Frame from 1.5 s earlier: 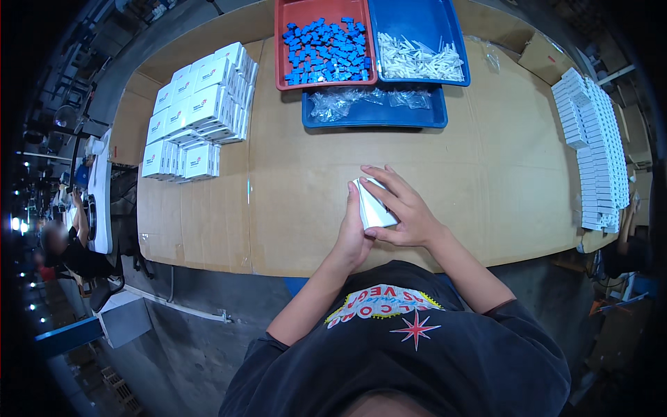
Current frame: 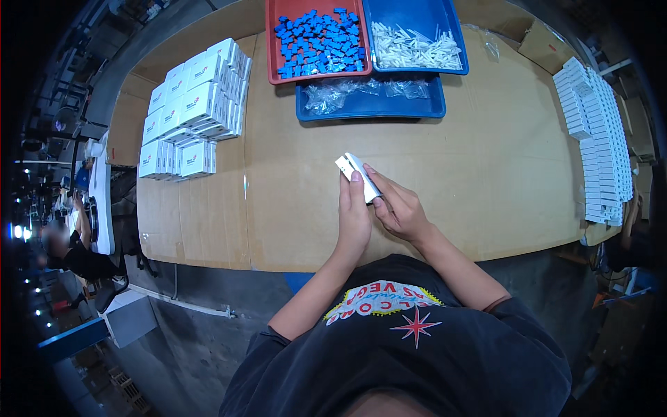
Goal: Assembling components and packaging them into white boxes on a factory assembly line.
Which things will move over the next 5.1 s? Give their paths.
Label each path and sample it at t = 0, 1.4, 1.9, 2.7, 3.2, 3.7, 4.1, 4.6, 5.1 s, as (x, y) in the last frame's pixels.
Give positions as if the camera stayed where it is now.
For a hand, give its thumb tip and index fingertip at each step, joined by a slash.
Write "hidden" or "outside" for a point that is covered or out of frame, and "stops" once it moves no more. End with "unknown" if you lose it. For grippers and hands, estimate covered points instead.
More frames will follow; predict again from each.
white plastic box base: (352, 177) (355, 184) (345, 180) (345, 192) (353, 185) (350, 193) (353, 198) (349, 183) (363, 201)
white plastic box lid: (363, 178) (362, 181) (352, 178) (354, 189) (359, 183) (355, 190) (359, 195) (358, 181) (372, 199)
left hand: (353, 175)/(361, 163) (346, 174)/(348, 149) (324, 177)/(343, 151) (324, 191)/(345, 161) (362, 201)/(336, 153) (355, 214)/(341, 165) (351, 215)/(346, 168) (354, 205)/(336, 157) (342, 184)/(376, 173)
right hand: (374, 198)/(370, 171) (364, 192)/(361, 166) (354, 204)/(359, 172) (361, 213)/(362, 182) (363, 187)/(355, 177) (357, 202)/(354, 175) (362, 203)/(354, 179) (366, 190)/(356, 175) (363, 231)/(364, 173)

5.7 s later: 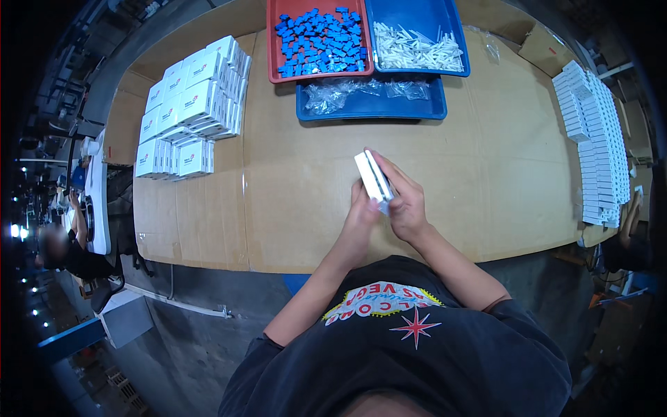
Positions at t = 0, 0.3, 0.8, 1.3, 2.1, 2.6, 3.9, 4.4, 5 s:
white plastic box base: (371, 180) (350, 186) (348, 182) (348, 185) (354, 182) (343, 180) (351, 188) (347, 196) (345, 187)
white plastic box lid: (380, 178) (359, 182) (359, 182) (357, 185) (360, 179) (349, 180) (356, 185) (356, 193) (354, 184)
left hand: (373, 194)/(378, 176) (353, 183)/(355, 165) (345, 180)/(360, 171) (348, 186)/(362, 182) (356, 193)/(338, 153) (329, 179)/(335, 152) (363, 203)/(334, 155) (348, 210)/(342, 166) (327, 177)/(348, 157)
right hand: (400, 202)/(373, 155) (393, 189)/(370, 160) (373, 203)/(368, 175) (375, 204)/(366, 182) (366, 190)/(361, 174) (351, 205)/(355, 173) (355, 197)/(353, 176) (359, 199)/(350, 178) (360, 213)/(363, 171)

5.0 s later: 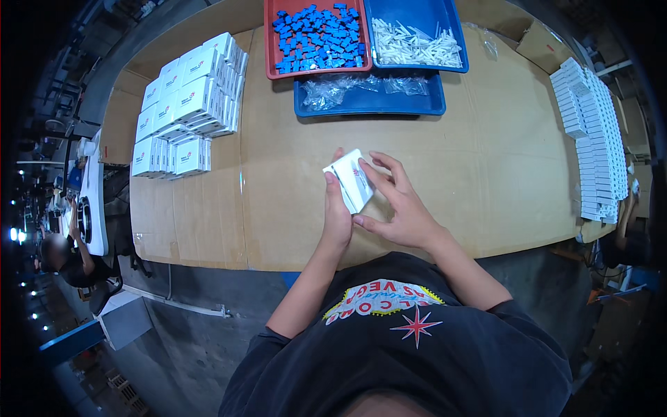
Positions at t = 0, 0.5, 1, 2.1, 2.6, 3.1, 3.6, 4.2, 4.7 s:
white plastic box base: (344, 183) (370, 200) (375, 177) (347, 183) (356, 175) (344, 181) (343, 186) (345, 189) (353, 191)
white plastic box lid: (353, 180) (379, 200) (384, 178) (357, 183) (362, 172) (350, 178) (348, 183) (352, 183) (363, 192)
left hand: (326, 173)/(346, 153) (349, 178)/(386, 176) (373, 180)/(373, 154) (341, 175)/(364, 176) (370, 194)/(336, 148) (317, 173)/(339, 147) (320, 177)/(340, 148) (321, 175)/(343, 150) (331, 197)/(346, 148)
right hand: (359, 210)/(362, 167) (366, 233)/(368, 175) (398, 183)/(381, 150) (372, 202)/(366, 178) (371, 179)/(361, 168) (352, 206)/(353, 172) (355, 207)/(355, 176) (358, 206)/(359, 178) (378, 176)/(357, 182)

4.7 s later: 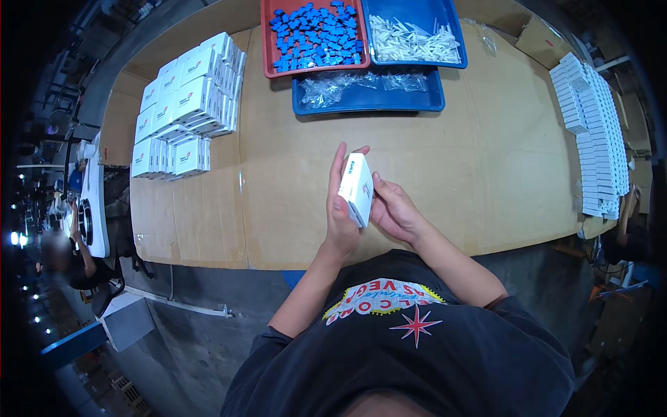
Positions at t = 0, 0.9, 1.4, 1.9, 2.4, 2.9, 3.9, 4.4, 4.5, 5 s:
white plastic box base: (352, 189) (355, 183) (349, 183) (363, 194) (365, 201) (371, 183) (352, 189) stops
white plastic box lid: (362, 190) (375, 178) (376, 179) (383, 190) (385, 198) (413, 160) (396, 186) (390, 196) stops
left hand: (329, 195)/(344, 145) (363, 196)/(346, 154) (346, 197)/(342, 155) (335, 168)/(367, 166) (345, 172)/(375, 172) (335, 162)/(378, 156) (362, 229)/(364, 202) (365, 228)/(361, 202) (366, 228)/(361, 202) (356, 218)/(350, 196)
right hand: (377, 173)/(356, 179) (361, 185)/(353, 168) (361, 182)/(349, 167) (362, 217)/(358, 165) (367, 222)/(364, 174) (459, 152)/(417, 116) (401, 210)/(402, 200) (369, 147)/(369, 139) (346, 124)/(349, 115) (323, 108)/(343, 105)

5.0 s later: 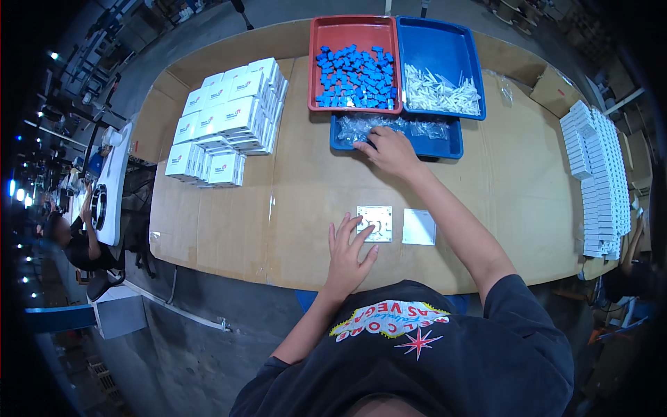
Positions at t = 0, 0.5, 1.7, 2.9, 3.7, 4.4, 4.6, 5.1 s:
small clear plastic bag: (372, 136) (381, 192) (380, 210) (379, 213) (379, 219) (383, 220) (385, 223) (385, 228)
left hand: (375, 249)/(372, 228) (367, 192)/(376, 191) (380, 206)/(376, 203) (373, 204)/(379, 207) (392, 231)/(388, 202) (394, 228)/(391, 205) (395, 228)/(393, 206) (384, 213)/(393, 230)
right hand: (357, 146)/(374, 146) (389, 188)/(385, 169) (387, 208)/(387, 206) (393, 208)/(388, 196) (393, 217)/(385, 191) (400, 213)/(389, 212) (398, 210)/(378, 211) (399, 206)/(374, 199)

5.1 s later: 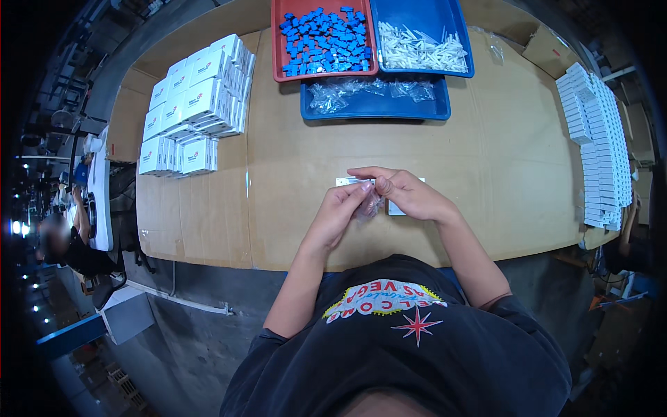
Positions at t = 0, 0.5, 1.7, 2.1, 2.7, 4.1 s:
small white wall plug: hidden hidden hidden (425, 50) (448, 50) (372, 190)
left hand: (365, 184)/(377, 202) (356, 179)/(378, 192) (352, 179)/(372, 184) (351, 191)/(374, 194) (355, 197)/(376, 197) (360, 186)/(383, 191)
right hand: (379, 177)/(352, 170) (368, 170)/(350, 183) (377, 151)/(372, 164) (429, 53)/(425, 49) (431, 41)/(431, 44) (381, 191)/(375, 187)

